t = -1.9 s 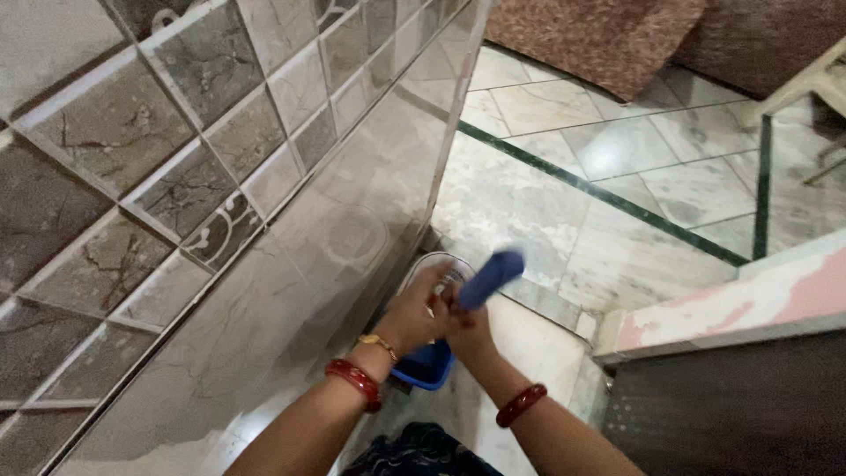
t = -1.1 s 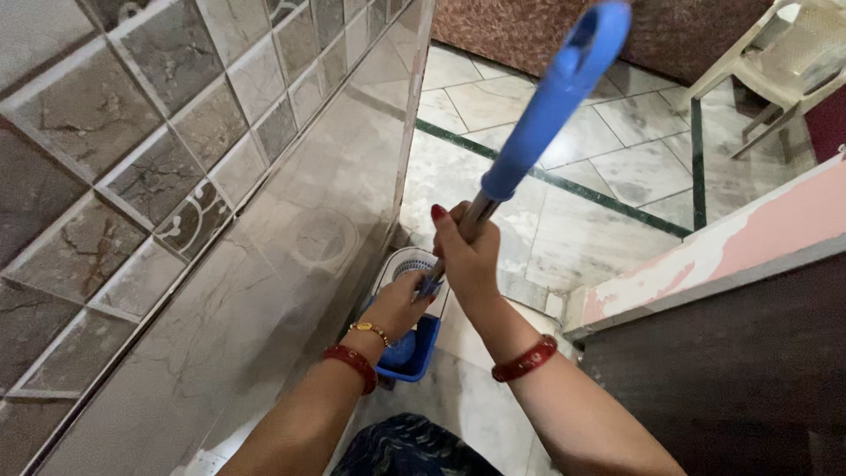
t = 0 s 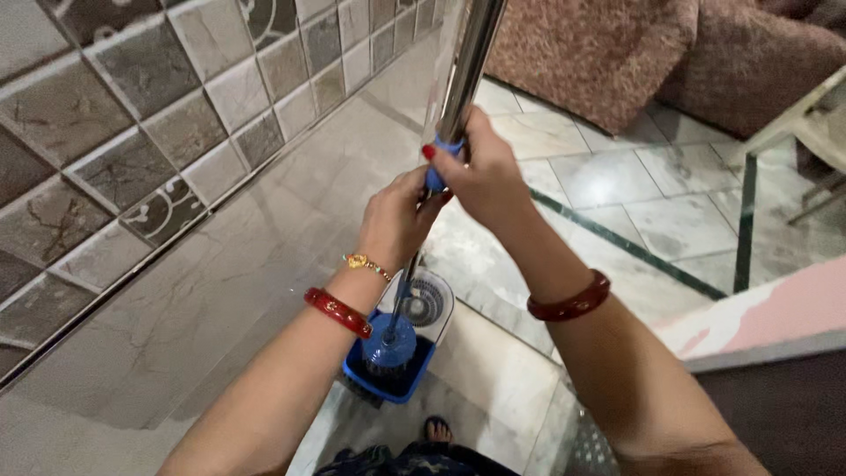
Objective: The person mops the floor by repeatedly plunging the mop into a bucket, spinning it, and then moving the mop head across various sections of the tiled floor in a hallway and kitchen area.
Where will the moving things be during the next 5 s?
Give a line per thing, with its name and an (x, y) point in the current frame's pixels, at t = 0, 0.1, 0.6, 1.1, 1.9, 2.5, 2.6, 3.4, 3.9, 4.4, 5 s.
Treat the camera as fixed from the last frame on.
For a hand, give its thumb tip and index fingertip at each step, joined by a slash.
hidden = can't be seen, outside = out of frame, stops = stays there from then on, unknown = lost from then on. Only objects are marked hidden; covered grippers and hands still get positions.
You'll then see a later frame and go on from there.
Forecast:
spin mop with blue grip and steel pole: (440, 165) (455, 137) (470, 126) (467, 173) (464, 147) (450, 233) (450, 200) (454, 239) (465, 120) (437, 233) (463, 159)
left hand: (444, 194)/(435, 176) (458, 166)/(447, 146) (472, 153)/(461, 134) (470, 153)/(440, 88) (488, 134)/(478, 147) (472, 232)/(457, 225) (471, 198)/(452, 189) (470, 233)/(458, 229) (498, 94)/(489, 114) (462, 217)/(461, 216) (486, 144)/(479, 163)
right hand: (435, 148)/(451, 128) (449, 113)/(460, 84) (465, 107)/(473, 77) (456, 180)/(464, 159) (450, 167)/(444, 170) (435, 255)/(430, 244) (433, 221)/(429, 208) (435, 247)/(429, 238) (443, 160)/(444, 155) (422, 251)/(419, 245) (444, 198)/(447, 188)

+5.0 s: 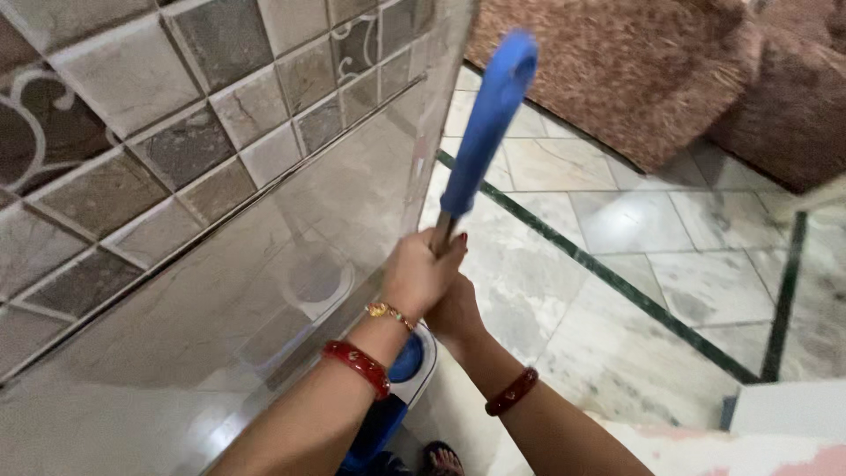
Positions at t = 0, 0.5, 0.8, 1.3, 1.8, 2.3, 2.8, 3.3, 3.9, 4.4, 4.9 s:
spin mop with blue grip and steel pole: (440, 238) (406, 271) (396, 214) (401, 298) (408, 270) (405, 247) (364, 249) (306, 147) (37, 258) hidden hidden
left hand: (465, 235)/(455, 254) (436, 265)/(420, 283) (429, 196)/(416, 225) (420, 284)/(412, 292) (411, 296)/(382, 278) (420, 296)/(401, 277) (390, 283)/(376, 279) (367, 226)/(345, 225) (193, 385)/(171, 372) unknown
right hand: (416, 276)/(423, 262) (399, 305)/(394, 294) (392, 263)/(391, 255) (391, 311)/(389, 300) (410, 287)/(401, 271) (398, 225)/(413, 208) (432, 296)/(419, 255) (399, 335)/(399, 274) (299, 400)/(299, 370) unknown

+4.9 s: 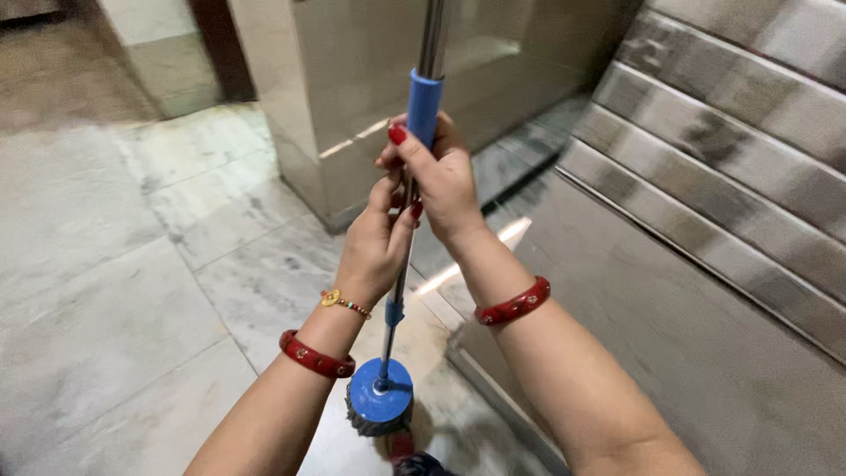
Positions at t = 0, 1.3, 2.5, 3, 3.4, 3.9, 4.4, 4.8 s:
spin mop with blue grip and steel pole: (420, 119) outside outside outside outside outside outside outside
left hand: (413, 209)/(404, 173) outside outside outside outside outside outside outside
right hand: (401, 128)/(399, 120) outside outside outside outside outside outside outside

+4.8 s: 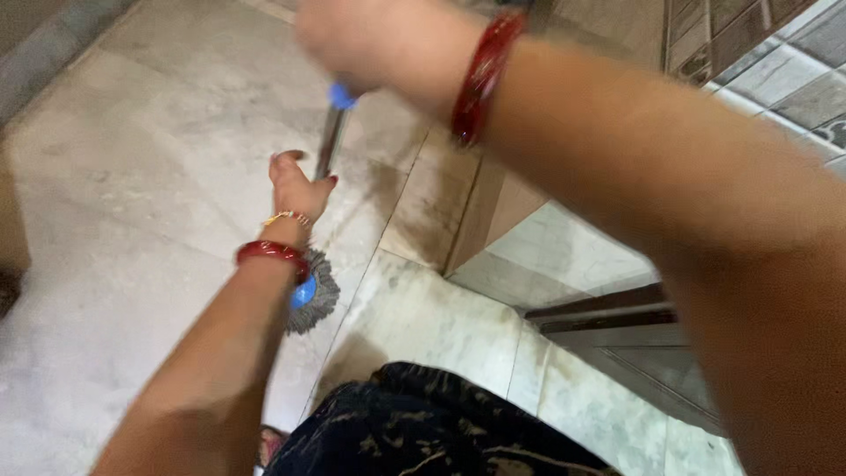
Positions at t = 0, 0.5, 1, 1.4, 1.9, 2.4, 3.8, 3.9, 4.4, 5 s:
spin mop with blue grip and steel pole: (321, 169) (382, 203) (307, 150) (203, 133) (109, 82) (70, 12) (99, 64) (99, 62) (94, 41) outside
left hand: (334, 174)/(318, 159) (436, 163)/(444, 163) (298, 150)/(314, 153) (184, 104)/(205, 113) (34, 20)/(64, 18) outside (93, 16)/outside (94, 3)/outside (116, 22)/(116, 21) outside
right hand: (330, 62)/(336, 48) (497, 142)/(534, 121) (333, 80)/(337, 79) (156, 77)/(160, 74) (29, 26)/(33, 5) outside outside outside outside outside

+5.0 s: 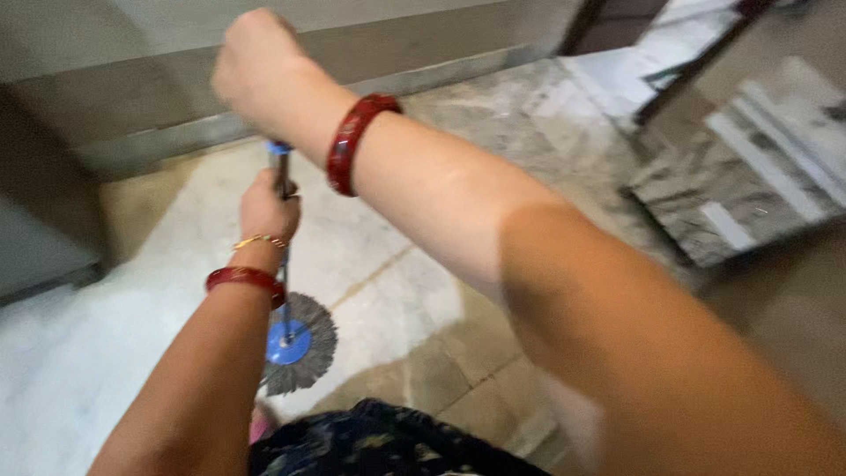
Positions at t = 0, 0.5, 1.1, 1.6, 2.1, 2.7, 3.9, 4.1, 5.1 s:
spin mop with blue grip and steel pole: (283, 225) (349, 192) (349, 270) (204, 263) (115, 277) (143, 244) (315, 194) (285, 197) (457, 172)
left hand: (292, 193)/(287, 184) (351, 190)/(352, 183) (395, 265)/(405, 253) (269, 252)/(308, 272) (159, 285)/(175, 293) (164, 256)/(163, 260) (311, 217)/(317, 222) (284, 226)/(292, 231) (439, 181)/(447, 185)
right hand: (264, 104)/(265, 94) (381, 121)/(386, 104) (467, 240)/(450, 229) (286, 268)/(277, 269) (177, 272)/(186, 279) (157, 255)/(158, 260) (306, 213)/(313, 221) (282, 229)/(290, 236) (443, 190)/(443, 186)

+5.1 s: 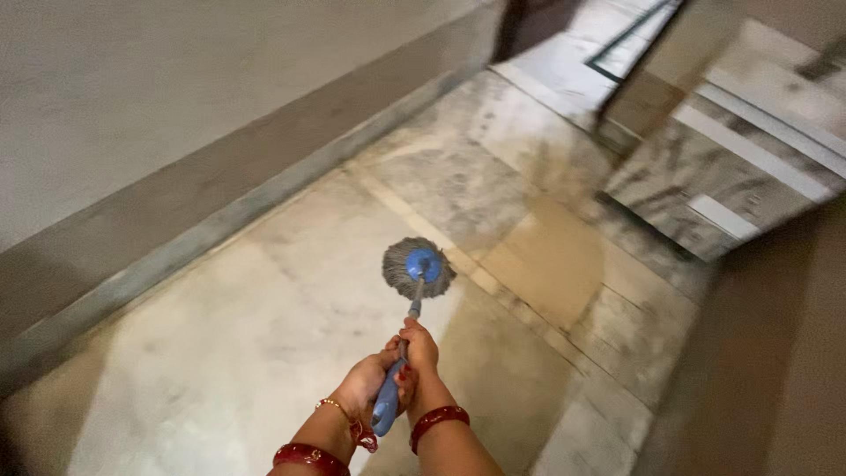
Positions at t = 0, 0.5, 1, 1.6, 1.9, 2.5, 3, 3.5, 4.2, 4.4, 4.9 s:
spin mop with blue grip and steel pole: (414, 311) (590, 400) (549, 388) (323, 283) (313, 290) (481, 398) outside outside (196, 348) (200, 350) (322, 440)
left hand: (394, 349)/(405, 354) (563, 419)/(563, 436) (510, 407)/(508, 425) (292, 322)/(297, 338) (287, 331)/(285, 331) (454, 437)/(455, 445) outside outside (180, 393)/(176, 414) (171, 404)/(168, 406) outside
right hand: (404, 330)/(404, 316) (568, 410)/(562, 406) (519, 397)/(511, 405) (298, 309)/(296, 312) (302, 314)/(310, 300) (458, 410)/(470, 395) outside outside (167, 385)/(213, 371) (188, 384)/(224, 359) (301, 471)/(328, 443)

